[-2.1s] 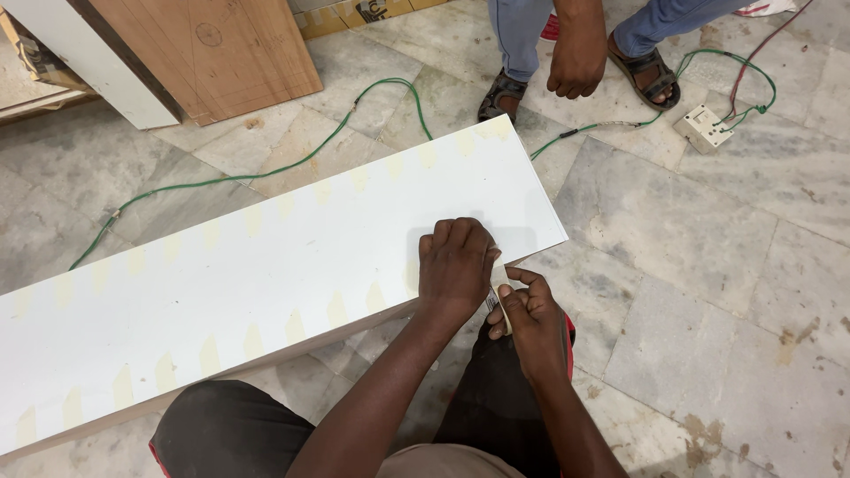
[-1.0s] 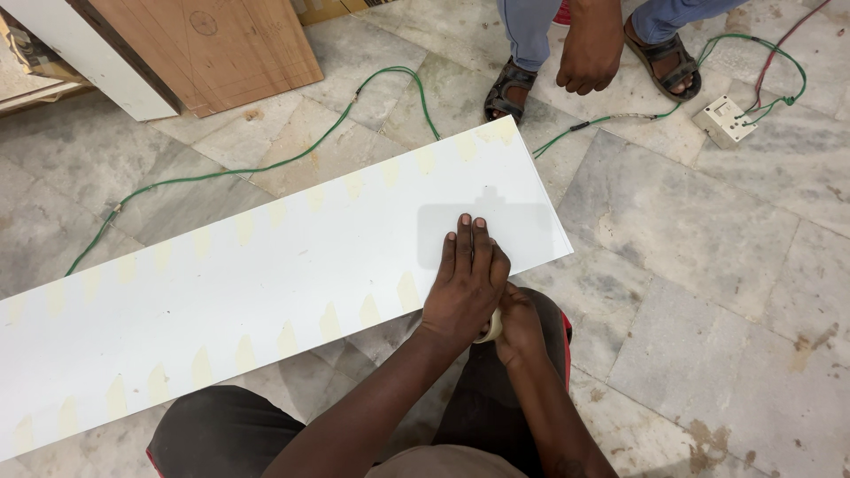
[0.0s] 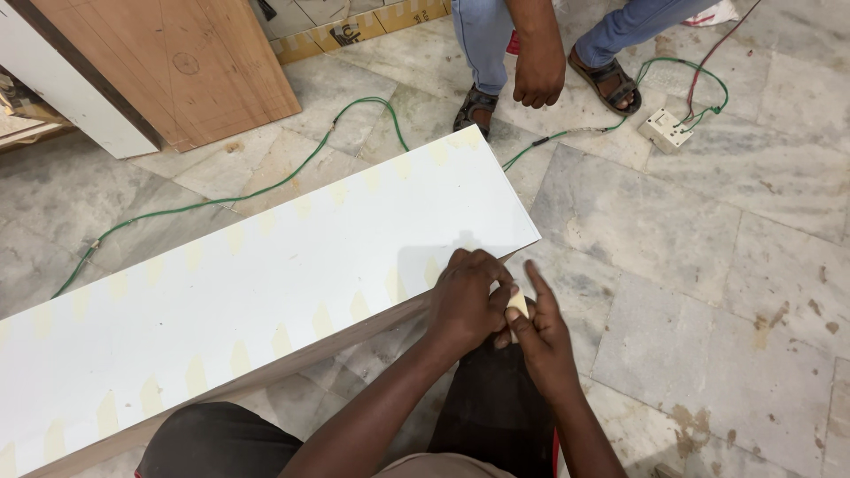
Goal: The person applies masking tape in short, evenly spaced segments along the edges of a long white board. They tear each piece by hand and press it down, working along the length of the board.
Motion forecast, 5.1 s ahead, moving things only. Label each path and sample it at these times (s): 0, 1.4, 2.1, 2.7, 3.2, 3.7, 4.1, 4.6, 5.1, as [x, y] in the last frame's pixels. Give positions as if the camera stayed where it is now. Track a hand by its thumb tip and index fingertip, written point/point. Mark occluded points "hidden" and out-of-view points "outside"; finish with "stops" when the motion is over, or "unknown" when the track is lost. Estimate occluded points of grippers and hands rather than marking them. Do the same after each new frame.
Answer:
roll of masking tape: [517, 311] [496, 308] [500, 313] [502, 315] [544, 304] [535, 284] [532, 287] [518, 293] [517, 306]
left hand: [509, 290]/[505, 291] [505, 273]/[493, 222] [492, 269]/[493, 228] [499, 272]/[503, 222] [538, 276]/[532, 282] [528, 237]/[520, 236] [528, 237]/[520, 211] [532, 239]/[519, 207] [517, 256]/[517, 218]
right hand: [513, 308]/[526, 266] [501, 276]/[492, 284] [502, 272]/[490, 278] [523, 302]/[518, 294] [548, 299]/[565, 264] [542, 272]/[546, 260] [539, 274]/[537, 267] [526, 272]/[518, 278] [518, 272]/[507, 278]

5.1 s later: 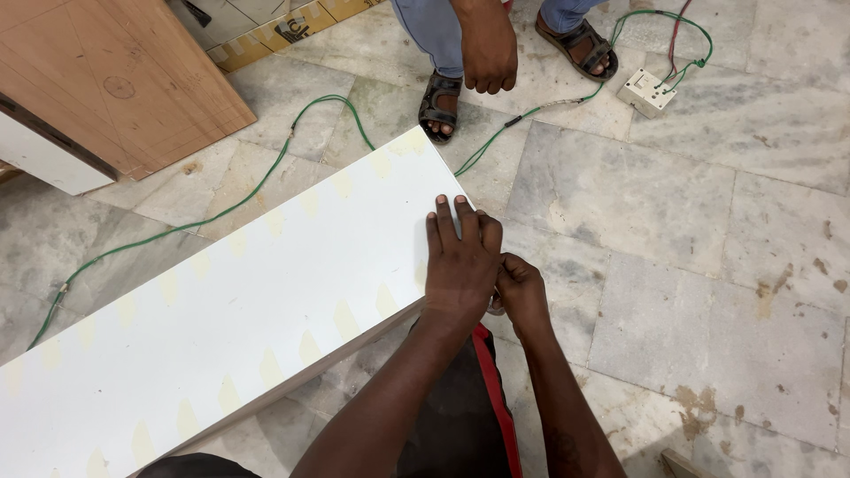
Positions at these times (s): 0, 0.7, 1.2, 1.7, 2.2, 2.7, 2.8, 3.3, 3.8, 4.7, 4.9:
roll of masking tape: [495, 300] [492, 307] [515, 240] [502, 248] [527, 222] [558, 190] [516, 155] [423, 152] [415, 191] outside outside
left hand: [485, 251]/[478, 211] [489, 237]/[483, 207] [486, 267]/[466, 212] [471, 250]/[466, 223] [480, 255]/[472, 225] [463, 234]/[443, 201] [459, 243]/[432, 199] [256, 333]/[207, 278] [12, 428]/outside outside outside
right hand: [493, 264]/[482, 272] [485, 275]/[478, 275] [494, 258]/[512, 219] [482, 254]/[492, 222] [467, 264]/[483, 234] [537, 197]/[557, 181] [495, 174]/[514, 136] [416, 186]/[411, 160] [400, 197]/[390, 172] outside outside

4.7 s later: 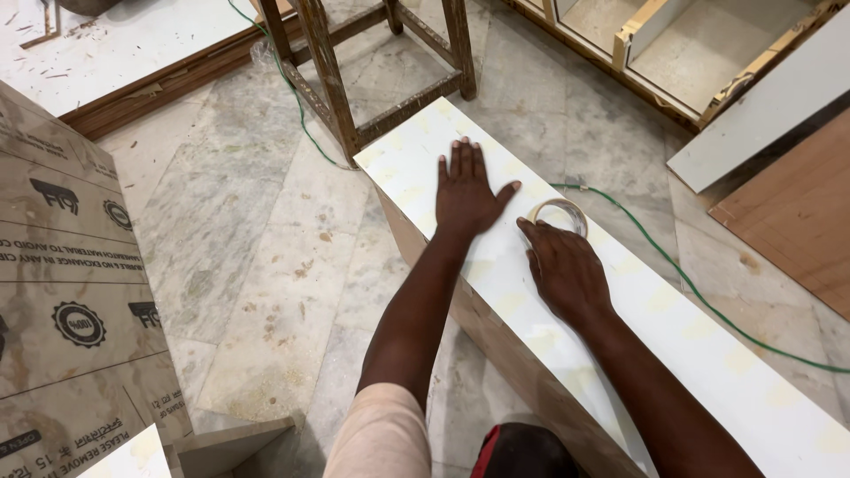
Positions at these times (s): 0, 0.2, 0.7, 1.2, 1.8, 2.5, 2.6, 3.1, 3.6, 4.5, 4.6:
roll of masking tape: [558, 222] [557, 222] [561, 220] [693, 341] outside outside outside outside outside outside outside
left hand: [515, 182]/[472, 144] [487, 154]/[451, 114] [507, 178]/[463, 146] [632, 314]/[590, 266] outside outside outside outside outside outside outside
right hand: [531, 254]/[524, 221] [529, 255]/[523, 219] [530, 254]/[526, 217] [656, 376]/[650, 336] outside outside outside outside outside outside outside

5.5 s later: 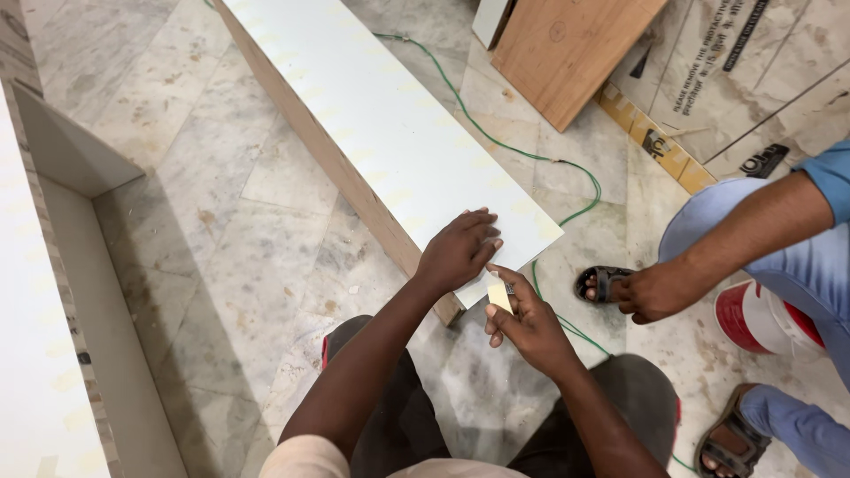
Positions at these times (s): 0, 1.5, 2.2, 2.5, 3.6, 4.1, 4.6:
roll of masking tape: [498, 297] [498, 325] [487, 343] [486, 347] [482, 344] stops
left hand: [497, 244]/[494, 234] [471, 277]/[462, 275] [488, 290]/[471, 271] [492, 303]/[475, 279] [479, 307]/[482, 278] [477, 306]/[483, 271] [473, 304]/[480, 271]
right hand: [489, 307]/[487, 269] [500, 322]/[492, 304] [487, 314]/[480, 327] [482, 314]/[477, 327] [481, 311]/[472, 314] stops

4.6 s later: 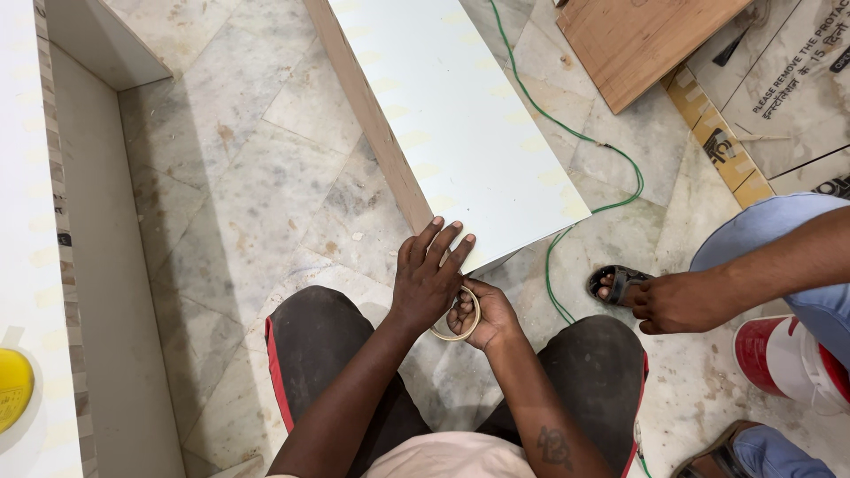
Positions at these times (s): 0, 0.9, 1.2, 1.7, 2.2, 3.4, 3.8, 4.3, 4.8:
roll of masking tape: [456, 313] [475, 328] [510, 312] [513, 320] [506, 284] [496, 316] [485, 300] stops
left hand: [458, 269]/[471, 236] [459, 262]/[476, 235] [457, 295]/[476, 230] [506, 291]/[494, 293] [488, 225]/[482, 223] [500, 257]/[480, 223] [493, 257]/[482, 227] [475, 251]/[478, 228] [482, 254]/[488, 228]
right hand: [467, 279]/[462, 281] [481, 301]/[478, 299] [502, 303]/[505, 284] [503, 324]/[509, 275] [507, 266]/[509, 251] [500, 291]/[490, 293] [486, 270]/[475, 279] [479, 261]/[468, 266] [485, 258]/[477, 263]

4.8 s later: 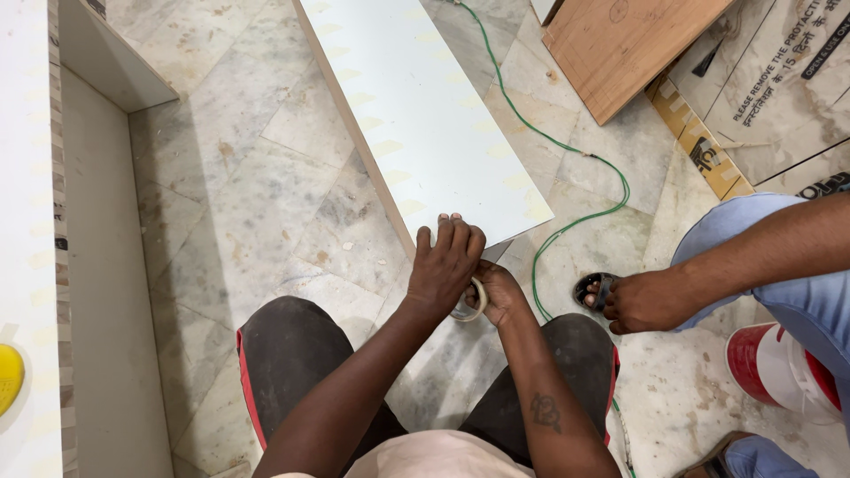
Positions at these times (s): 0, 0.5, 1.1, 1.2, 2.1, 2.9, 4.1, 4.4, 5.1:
roll of masking tape: [467, 299] [457, 316] [486, 271] [489, 272] [513, 305] [518, 298] [519, 307] [513, 302] [559, 266]
left hand: [464, 255]/[467, 230] [467, 250]/[473, 225] [477, 249]/[466, 228] [474, 246]/[463, 227] [512, 284]/[500, 272] [505, 272]/[505, 272] [507, 291]/[499, 286] [501, 283]/[501, 281] [483, 262]/[483, 247]
right hand: [471, 262]/[464, 267] [465, 282]/[450, 277] [466, 265]/[489, 263] [461, 268]/[498, 260] [502, 311]/[510, 264] [524, 302]/[517, 274] [518, 294]/[509, 288] [518, 285]/[507, 283] [526, 277]/[576, 236]

